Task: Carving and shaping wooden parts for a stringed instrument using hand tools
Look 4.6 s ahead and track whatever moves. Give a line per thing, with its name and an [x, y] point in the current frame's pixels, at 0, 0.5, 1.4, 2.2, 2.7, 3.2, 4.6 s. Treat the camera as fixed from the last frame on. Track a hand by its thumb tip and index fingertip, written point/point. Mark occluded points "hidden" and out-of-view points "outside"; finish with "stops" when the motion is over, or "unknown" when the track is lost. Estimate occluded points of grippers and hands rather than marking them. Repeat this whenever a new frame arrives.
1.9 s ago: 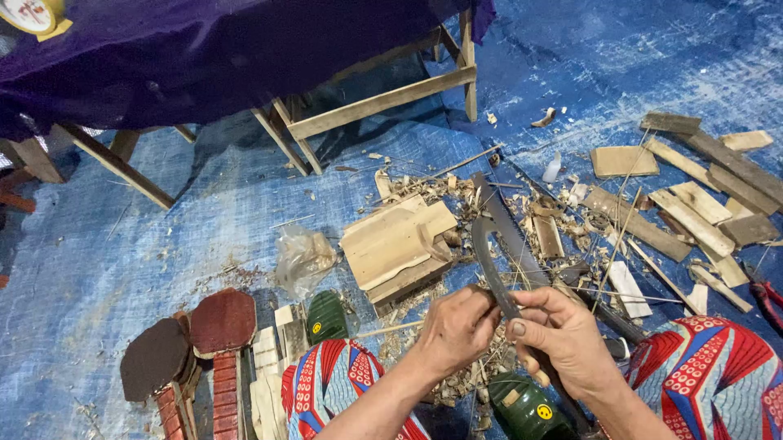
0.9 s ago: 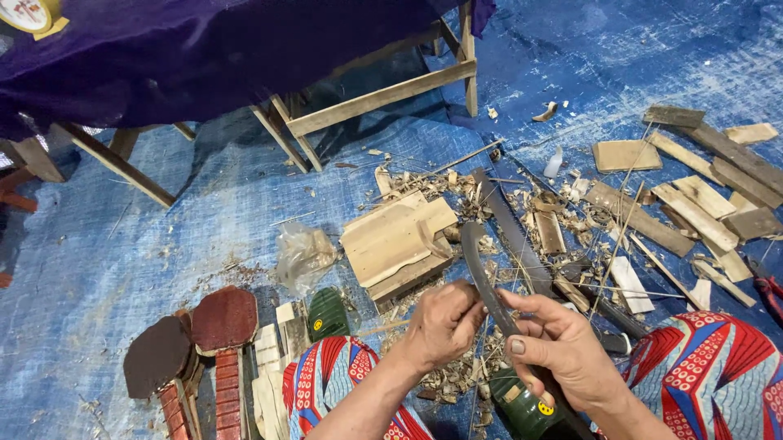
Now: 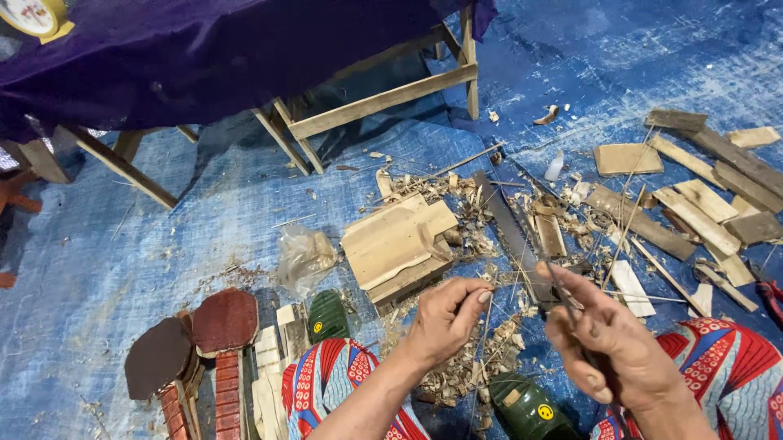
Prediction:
curved sickle knife: [575, 320] [515, 340] [512, 339] [517, 329] [520, 328] [513, 332] [549, 314]
left hand: [484, 296]/[491, 294] [479, 298]/[467, 315] [476, 296]/[467, 313] [501, 316]/[497, 323] [491, 300]/[485, 316] [481, 299]/[471, 310] [494, 303]/[495, 305]
right hand: [581, 327]/[549, 271] [510, 357]/[506, 284] [508, 358]/[502, 287] [506, 343]/[506, 301] [515, 346]/[510, 289] [508, 349]/[505, 290] [550, 334]/[541, 276]

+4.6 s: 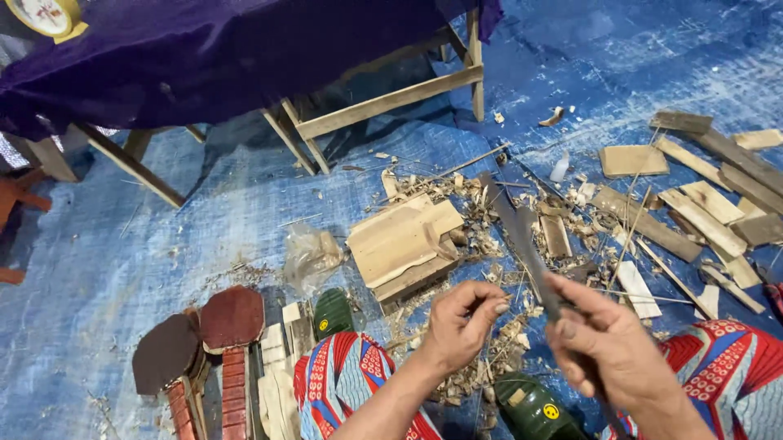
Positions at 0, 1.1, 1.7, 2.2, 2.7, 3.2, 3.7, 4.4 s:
curved sickle knife: [555, 313] [530, 333] [524, 343] [522, 345] [529, 347] [521, 350] [499, 362] [444, 428]
thin pale bamboo stick: [416, 336] hidden [413, 326] [413, 325] [413, 335] [414, 345] [404, 359] [395, 314]
left hand: [501, 301]/[502, 303] [512, 328]/[510, 331] [496, 308]/[499, 312] [497, 315]/[500, 319] [505, 325]/[492, 337] [509, 333]/[499, 343] [492, 353]/[484, 363] [402, 257]/[403, 249]
right hand: [556, 332]/[547, 275] [527, 354]/[518, 305] [520, 366]/[511, 302] [522, 366]/[509, 305] [529, 368]/[524, 322] [534, 373]/[529, 331] [533, 380]/[529, 349] outside/[440, 413]

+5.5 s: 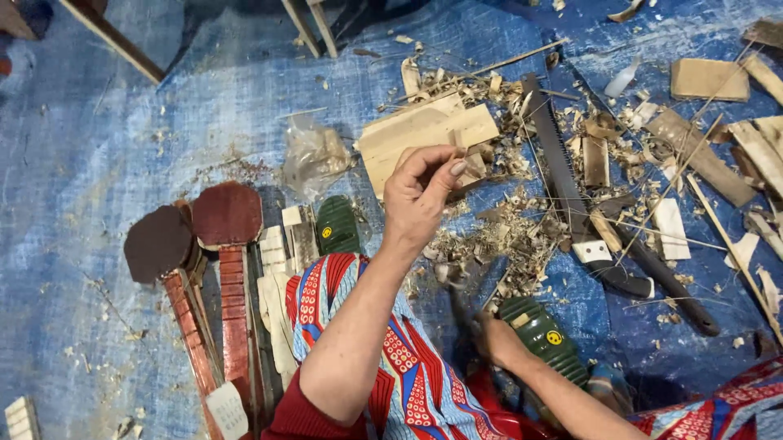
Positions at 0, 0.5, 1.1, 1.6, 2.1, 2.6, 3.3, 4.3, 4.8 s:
curved sickle knife: [467, 330] [505, 344] [505, 344] [505, 344] [505, 344] [484, 315] outside [660, 287] [771, 247]
thin pale bamboo stick: [450, 202] [459, 211] [503, 244] [540, 216] [567, 212] [463, 157] [426, 137] [500, 203] [611, 181]
left hand: [459, 166]/[457, 154] [467, 170]/[473, 157] [515, 206]/[521, 204] [495, 189]/[504, 196] [530, 235]/[533, 229] [465, 159]/[467, 142] [425, 145]/[421, 133] [524, 208]/[530, 199] [432, 211]/[434, 203]
right hand: [473, 330]/[473, 329] [502, 280]/[498, 270] [498, 257]/[497, 226] [527, 233]/[521, 227] [556, 220]/[551, 213] [480, 333]/[489, 296] outside [629, 253]/[596, 204] [753, 208]/[699, 168]

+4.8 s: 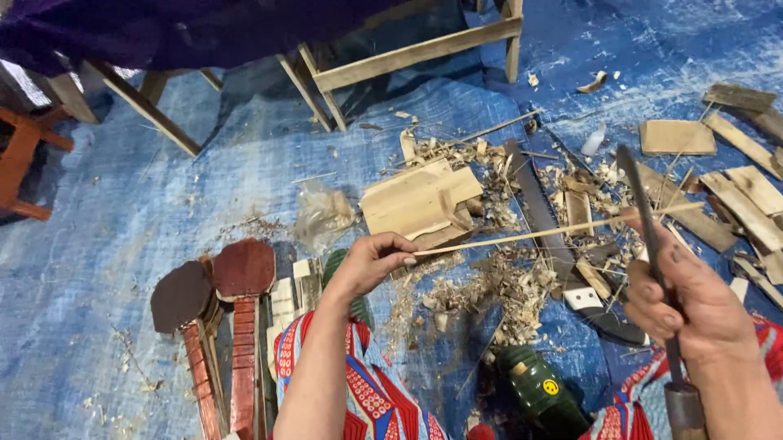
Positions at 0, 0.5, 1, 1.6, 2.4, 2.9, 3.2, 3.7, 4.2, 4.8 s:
curved sickle knife: [661, 281] [583, 282] [610, 285] [664, 288] [613, 303] [639, 301] [654, 300] [679, 298] [713, 313] [706, 317]
thin pale bamboo stick: [557, 231] [406, 250] [408, 231] [502, 205] [461, 249] [519, 227] [425, 209] [423, 215] [425, 229] [425, 229]
left hand: [414, 260]/[416, 253] [461, 229]/[466, 218] [437, 225]/[454, 204] [513, 205]/[507, 195] [522, 235]/[526, 224] [511, 230]/[515, 227] [465, 188]/[472, 191] [418, 204]/[429, 208] [466, 251]/[469, 259] [485, 355]/[474, 355]
right hand: [662, 251]/[624, 219] [574, 273]/[552, 240] [599, 283]/[580, 260] [647, 263]/[623, 242] [595, 289]/[578, 257] unknown

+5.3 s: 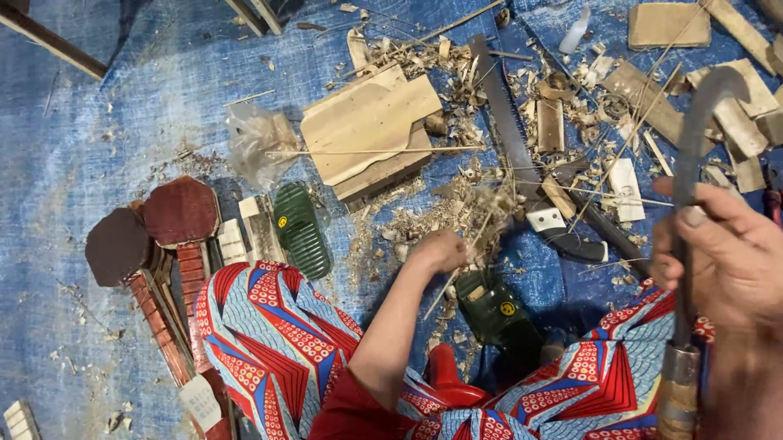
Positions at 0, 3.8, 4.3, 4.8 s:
curved sickle knife: [683, 238] hidden [421, 265] [410, 267]
thicker green-backed bamboo strip: [725, 207] [725, 207] [725, 207] [699, 233]
left hand: [459, 262]/[453, 266] [470, 252]/[466, 219] [412, 263]/[413, 255] [408, 247]/[417, 240]

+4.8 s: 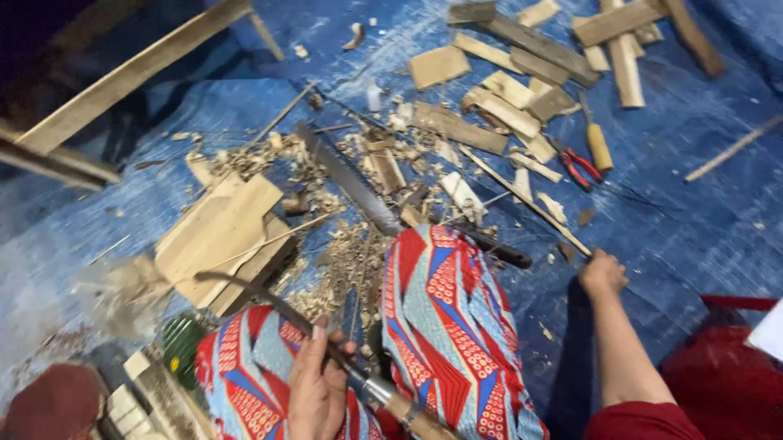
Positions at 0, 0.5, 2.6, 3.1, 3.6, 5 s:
curved sickle knife: [330, 350] [342, 351] hidden [435, 315] [472, 274] [418, 292]
thicker green-backed bamboo strip: [538, 210] [566, 218] [331, 317] [64, 323] [179, 284] [361, 329]
left hand: [319, 332]/[328, 320] [326, 326]/[336, 316] [254, 269]/[233, 266] [19, 322]/[30, 305] [149, 280]/[152, 255] [356, 337]/[354, 333]

